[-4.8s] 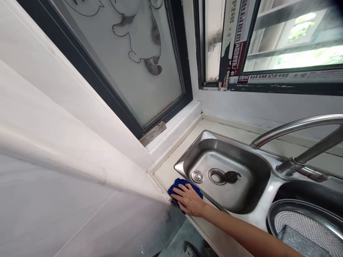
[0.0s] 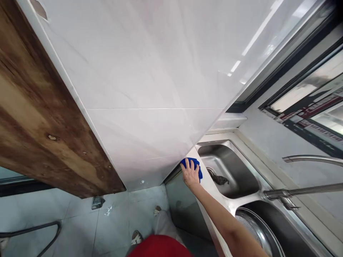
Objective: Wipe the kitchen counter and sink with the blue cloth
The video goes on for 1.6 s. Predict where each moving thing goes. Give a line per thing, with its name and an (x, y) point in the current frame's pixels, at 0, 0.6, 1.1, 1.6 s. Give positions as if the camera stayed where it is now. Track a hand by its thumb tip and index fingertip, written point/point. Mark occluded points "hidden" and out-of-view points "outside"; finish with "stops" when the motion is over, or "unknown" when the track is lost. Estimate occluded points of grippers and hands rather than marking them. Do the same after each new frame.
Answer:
blue cloth: (191, 168) (208, 207) outside outside
right hand: (186, 174)/(181, 164) (198, 218)/(194, 207) outside outside

